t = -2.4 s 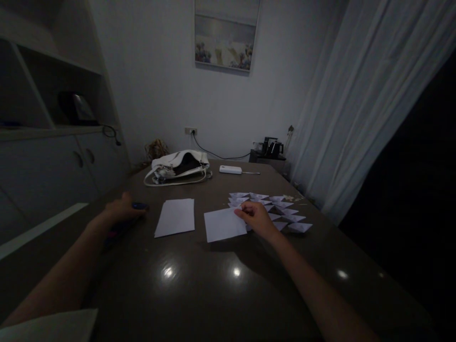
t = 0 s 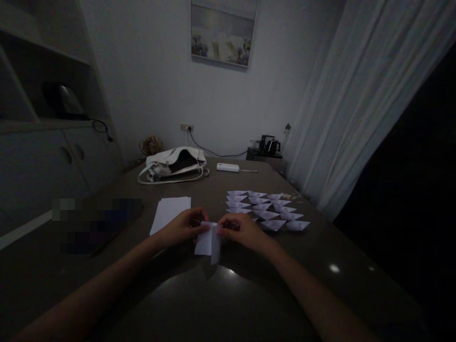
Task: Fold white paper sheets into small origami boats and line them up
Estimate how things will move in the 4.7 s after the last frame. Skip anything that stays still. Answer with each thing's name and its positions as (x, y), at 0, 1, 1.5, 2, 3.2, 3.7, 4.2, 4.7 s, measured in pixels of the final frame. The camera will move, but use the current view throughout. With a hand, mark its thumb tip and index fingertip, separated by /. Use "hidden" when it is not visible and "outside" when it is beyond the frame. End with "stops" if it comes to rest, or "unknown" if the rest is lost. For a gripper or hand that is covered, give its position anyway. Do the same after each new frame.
white paper sheet: (209, 241) (214, 239) (214, 234) (214, 233) (214, 230) (213, 227) (213, 223) (212, 221)
left hand: (211, 228)/(208, 225) (215, 226)/(212, 224) (213, 223)/(215, 220) (214, 223)/(214, 220) (212, 220)/(213, 218) (212, 216)/(212, 213) (208, 213)/(207, 210) (208, 211)/(206, 209)
right hand: (217, 233)/(217, 231) (219, 227)/(223, 227) (220, 221)/(222, 217) (220, 221)/(221, 221) (222, 216)/(225, 222) (220, 216)/(219, 223) (216, 221)/(220, 231) (213, 230)/(210, 222)

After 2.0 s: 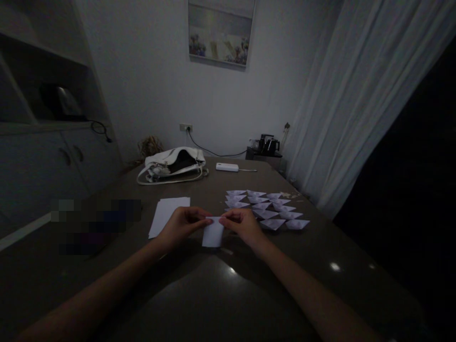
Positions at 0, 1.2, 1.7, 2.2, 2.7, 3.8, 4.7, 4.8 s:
white paper sheet: (213, 233) (213, 230) (212, 227) (212, 223) (211, 221) (209, 224) (216, 233) (216, 232)
left hand: (213, 223)/(213, 219) (211, 220)/(212, 218) (211, 216)/(211, 213) (207, 213)/(206, 210) (207, 211)/(205, 208) (208, 210)/(199, 227) (214, 221)/(210, 241) (211, 216)/(212, 236)
right hand: (219, 220)/(220, 221) (221, 216)/(224, 222) (219, 216)/(218, 223) (215, 221)/(219, 231) (212, 229)/(210, 222) (212, 229)/(213, 243) (218, 220)/(216, 215) (219, 220)/(218, 214)

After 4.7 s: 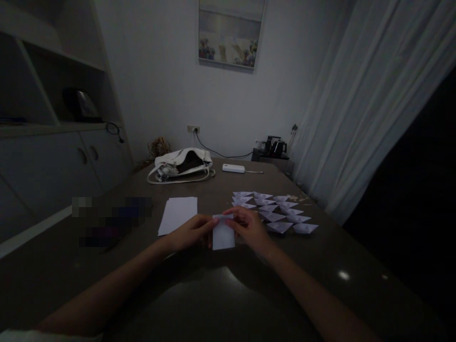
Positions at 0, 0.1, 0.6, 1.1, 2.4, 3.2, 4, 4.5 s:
white paper sheet: (224, 233) (223, 232) (221, 232) (218, 243) (216, 250) (215, 251) (212, 251) (210, 250)
left hand: (222, 221)/(217, 241) (220, 216)/(219, 236) (219, 217)/(226, 221) (221, 228)/(221, 226) (204, 245)/(216, 249) (204, 248)/(216, 253) (207, 237)/(213, 243) (197, 244)/(209, 240)
right hand: (226, 221)/(224, 215) (227, 220)/(225, 214) (228, 220)/(229, 217) (223, 223)/(228, 236) (216, 254)/(216, 238) (221, 249)/(213, 236) (220, 243)/(214, 239) (219, 247)/(213, 238)

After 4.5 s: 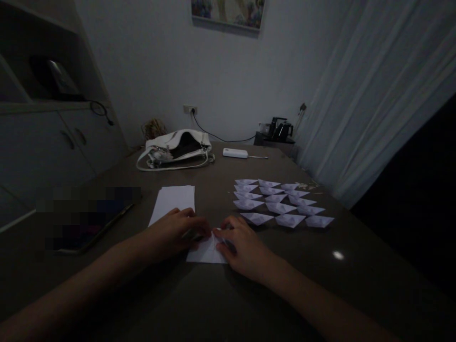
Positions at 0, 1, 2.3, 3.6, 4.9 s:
white paper sheet: (209, 249) (214, 259) stops
left hand: (194, 242)/(208, 236) (205, 250)/(213, 250) (204, 249)/(209, 254) (204, 252)/(208, 255) (199, 251)/(209, 257)
right hand: (220, 245)/(212, 234) (223, 243)/(226, 239) (216, 262)/(216, 260) (224, 243)/(218, 246) (222, 248)/(212, 240)

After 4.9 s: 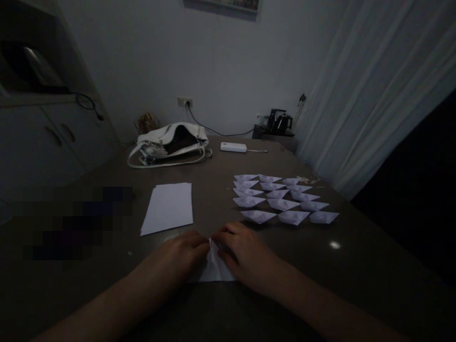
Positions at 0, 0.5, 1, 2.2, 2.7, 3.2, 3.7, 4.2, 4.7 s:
white paper sheet: (213, 264) (215, 265) (214, 266) (209, 268) (202, 265) stops
left hand: (198, 254)/(208, 260) (199, 257)/(207, 263) (199, 255)/(208, 265) (200, 255)/(210, 259) (196, 247)/(202, 252) (197, 249)/(204, 248) (201, 260)/(208, 249) (202, 266)/(208, 249) (206, 235)/(206, 239)
right hand: (222, 251)/(211, 242) (223, 248)/(213, 247) (223, 249)/(213, 247) (212, 252)/(214, 250) (211, 259)/(212, 247) (212, 254)/(213, 249) (211, 256)/(212, 248) stops

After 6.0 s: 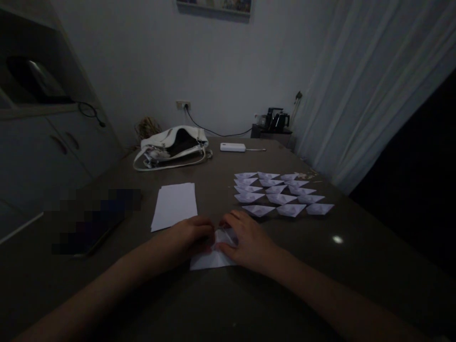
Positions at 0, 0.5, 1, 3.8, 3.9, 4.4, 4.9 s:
white paper sheet: (215, 253) (222, 250) (220, 255) (224, 251) (223, 255) stops
left hand: (209, 243)/(214, 246) (211, 243)/(222, 243) (210, 242)/(220, 247) (214, 261)/(222, 255) (214, 256)/(220, 257) (211, 274)/(221, 251) (211, 256)/(218, 259)
right hand: (219, 245)/(221, 227) (228, 234)/(234, 227) (228, 241)/(222, 242) (231, 261)/(233, 241) (225, 251)/(224, 245) (225, 276)/(225, 250) (227, 265)/(228, 252)

